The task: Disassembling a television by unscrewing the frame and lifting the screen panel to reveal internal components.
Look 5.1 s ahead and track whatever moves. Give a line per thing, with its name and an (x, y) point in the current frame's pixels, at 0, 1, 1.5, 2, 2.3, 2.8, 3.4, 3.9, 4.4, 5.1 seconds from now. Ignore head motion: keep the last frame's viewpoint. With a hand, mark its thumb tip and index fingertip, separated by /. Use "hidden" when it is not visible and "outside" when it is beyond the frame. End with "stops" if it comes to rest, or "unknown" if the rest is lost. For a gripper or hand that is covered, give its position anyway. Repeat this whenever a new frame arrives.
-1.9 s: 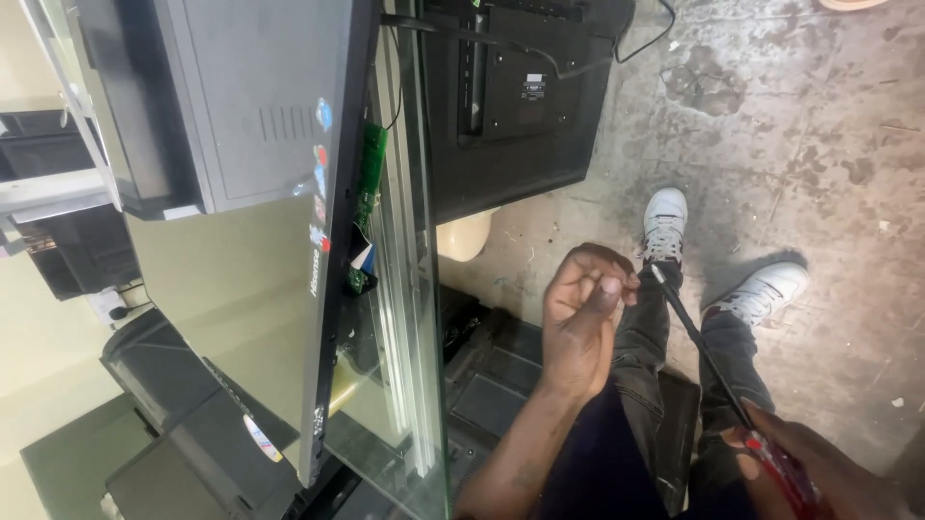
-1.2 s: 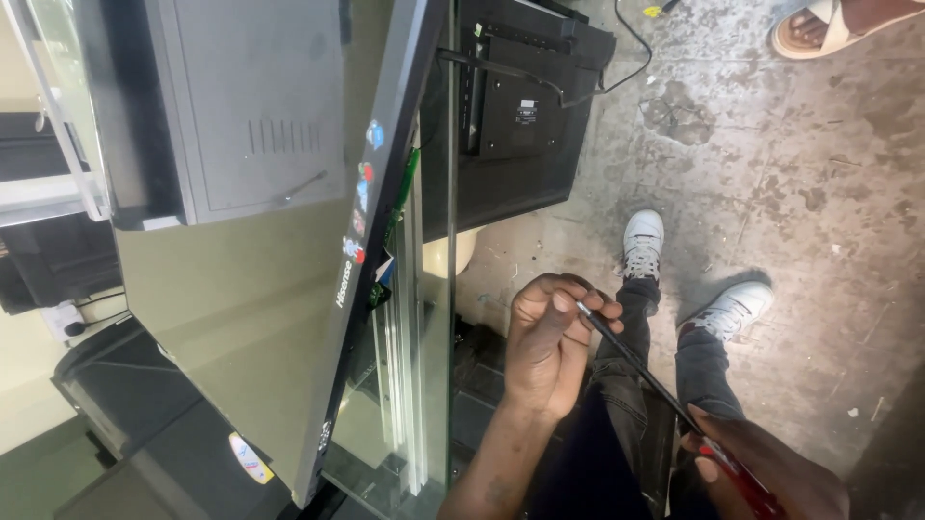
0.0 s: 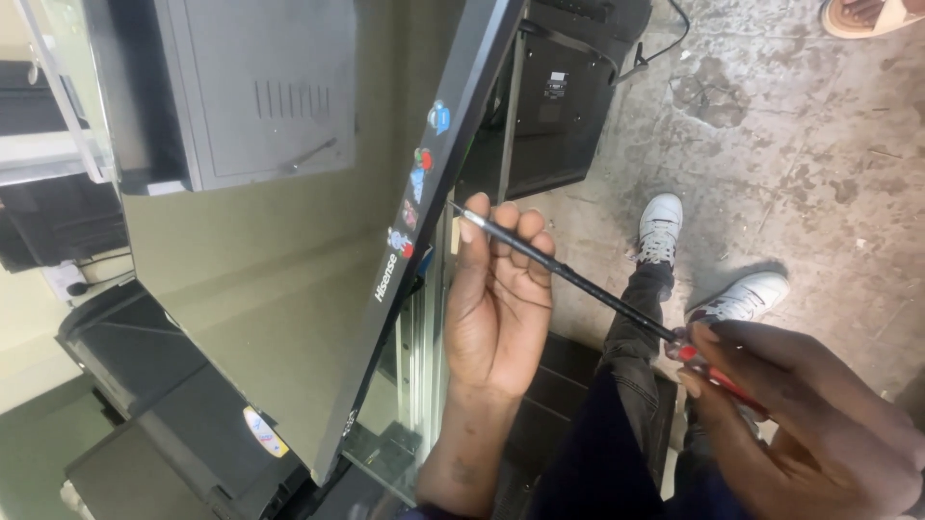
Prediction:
red-handled screwdriver: (629, 312) (670, 322) (673, 293) (672, 307) (672, 282) (681, 277) (666, 275) (668, 261) (629, 269) (650, 271)
left hand: (468, 235)/(483, 204) (471, 241)/(497, 200) (463, 245)/(492, 206) (453, 229)/(504, 183) (458, 219)/(502, 176) (474, 215)/(519, 183) (455, 214)/(507, 177) (438, 219)/(509, 183) (441, 221)/(518, 189) (448, 224)/(530, 196)
right hand: (679, 374)/(702, 327) (725, 385)/(712, 322) (733, 339)/(700, 348) (729, 353)/(697, 359) (704, 339)/(720, 342) (725, 342)/(721, 327) (716, 327)/(687, 318) (722, 330)/(712, 301) (666, 349)/(685, 300) (718, 351)/(702, 299)

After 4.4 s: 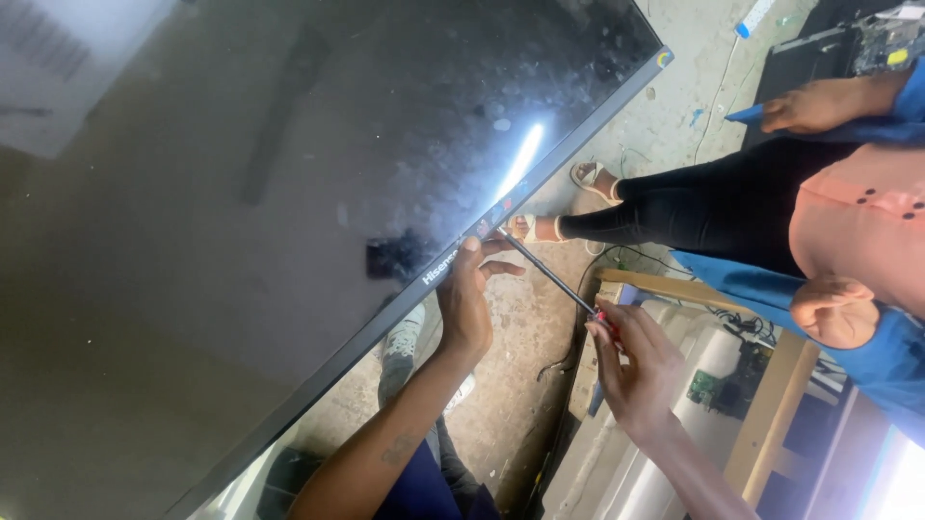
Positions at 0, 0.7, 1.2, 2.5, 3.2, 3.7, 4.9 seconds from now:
red-handled screwdriver: (568, 290) (571, 295) (567, 294) (555, 283) (561, 327) (398, 383) outside
Hisense flat-screen television: (231, 152) (231, 152) (231, 152) (231, 152) (231, 152) (231, 152) (300, 137)
left hand: (474, 240)/(510, 239) (480, 243)/(515, 245) (476, 247)/(499, 242) (477, 239)/(511, 240) (482, 247)/(510, 255) (373, 389)/(439, 414) outside
right hand: (587, 327)/(592, 306) (601, 330)/(595, 307) (585, 331)/(584, 313) (576, 331)/(581, 305) (611, 321)/(584, 314) (667, 198)/(642, 206) outside

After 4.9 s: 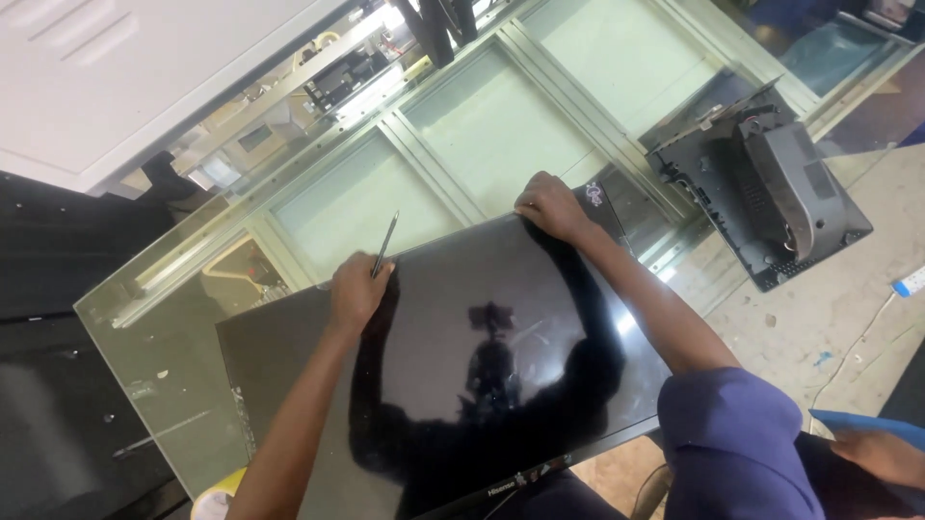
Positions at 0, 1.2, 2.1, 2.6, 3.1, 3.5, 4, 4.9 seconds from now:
red-handled screwdriver: (379, 260) (298, 276) (297, 289) (300, 289) (291, 295) (290, 291) (320, 367) hidden
Hisense flat-screen television: (448, 368) (463, 364) (469, 363) (482, 356) (463, 363) (445, 353) stops
left hand: (390, 267)/(382, 273) (321, 285)/(313, 289) (320, 286)/(317, 284) (316, 283)/(318, 284) (311, 285)/(312, 287) (307, 281)/(308, 284) (313, 309)/(319, 311) (372, 511)/(381, 486)
right hand: (514, 212)/(522, 211) (531, 208)/(524, 209) (432, 244)/(449, 238) (341, 277)/(348, 278) (357, 274)/(357, 275) (497, 212)/(508, 211) (535, 264)/(533, 243) unknown

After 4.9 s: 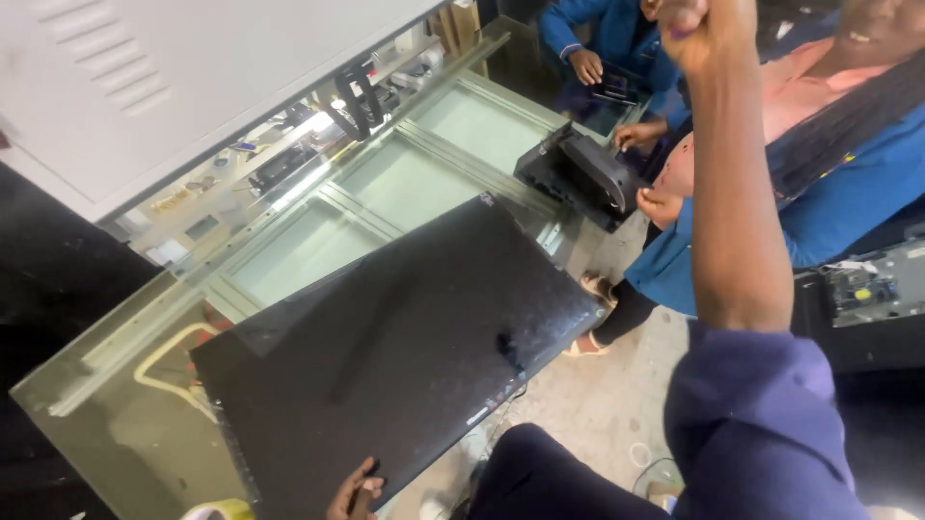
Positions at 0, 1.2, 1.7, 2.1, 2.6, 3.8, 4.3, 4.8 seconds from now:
red-handled screwdriver: hidden (539, 433) (617, 307) (592, 280) (586, 275) (576, 256) (535, 215) (538, 219)
Hisense flat-screen television: (397, 347) (397, 347) (395, 349) (407, 349) (430, 334) (404, 354) (403, 356) (397, 363)
roll of yellow tape: (220, 511) (164, 445) (162, 436) stops
left hand: (365, 476)/(369, 458) (179, 465)/(150, 441) (235, 452)/(251, 447) (239, 447)/(245, 444) (238, 439)/(249, 439) (205, 401)/(211, 411) stops

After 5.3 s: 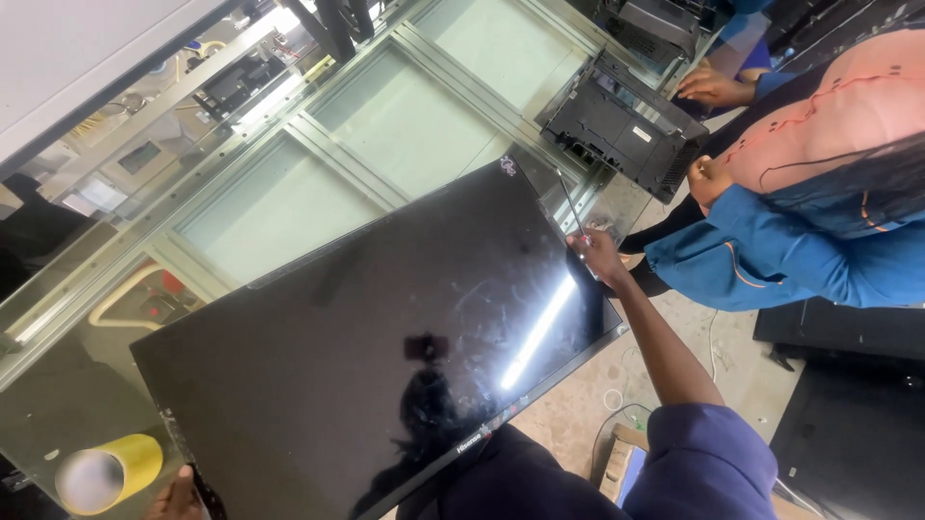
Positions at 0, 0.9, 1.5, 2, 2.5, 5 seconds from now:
red-handled screwdriver: (578, 224) (609, 255) (573, 212) (570, 214) (635, 174) (635, 174)
Hisense flat-screen television: (383, 347) (386, 354) (402, 348) (421, 336) (407, 354) (449, 374)
left hand: (185, 466)/(201, 465) (188, 500)/(198, 488) (200, 496)/(217, 493) (192, 473)/(193, 450) (200, 464)/(184, 451) unknown
right hand: (566, 235)/(566, 239) (598, 263)/(606, 265) (573, 223)/(581, 216) (584, 240)/(584, 239) (589, 277)/(582, 267) (692, 227)/(676, 222)

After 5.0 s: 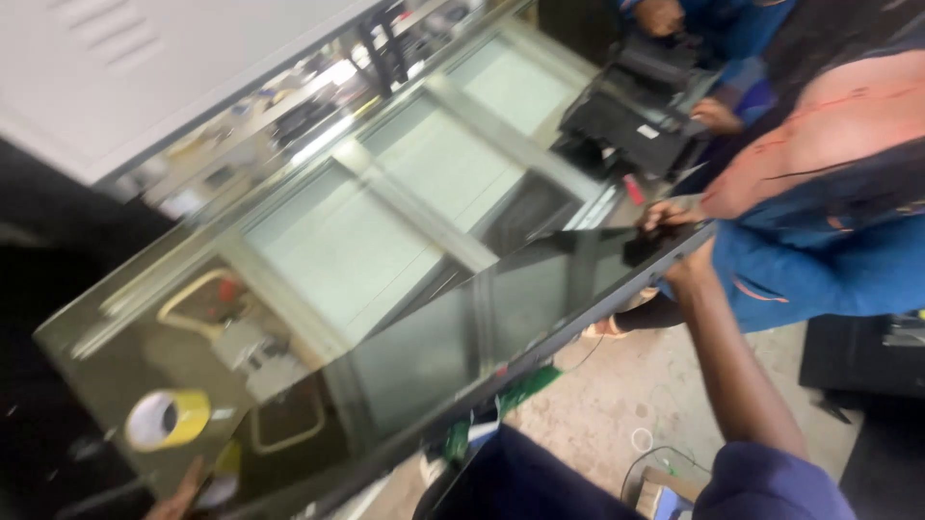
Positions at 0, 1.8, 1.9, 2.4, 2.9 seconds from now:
Hisense flat-screen television: (455, 354) (386, 254) (386, 243) (429, 271) (462, 325)
right hand: (673, 219)/(659, 214) (566, 167)/(555, 162) (564, 164)/(549, 153) (612, 214)/(598, 210) (653, 327)/(644, 328)

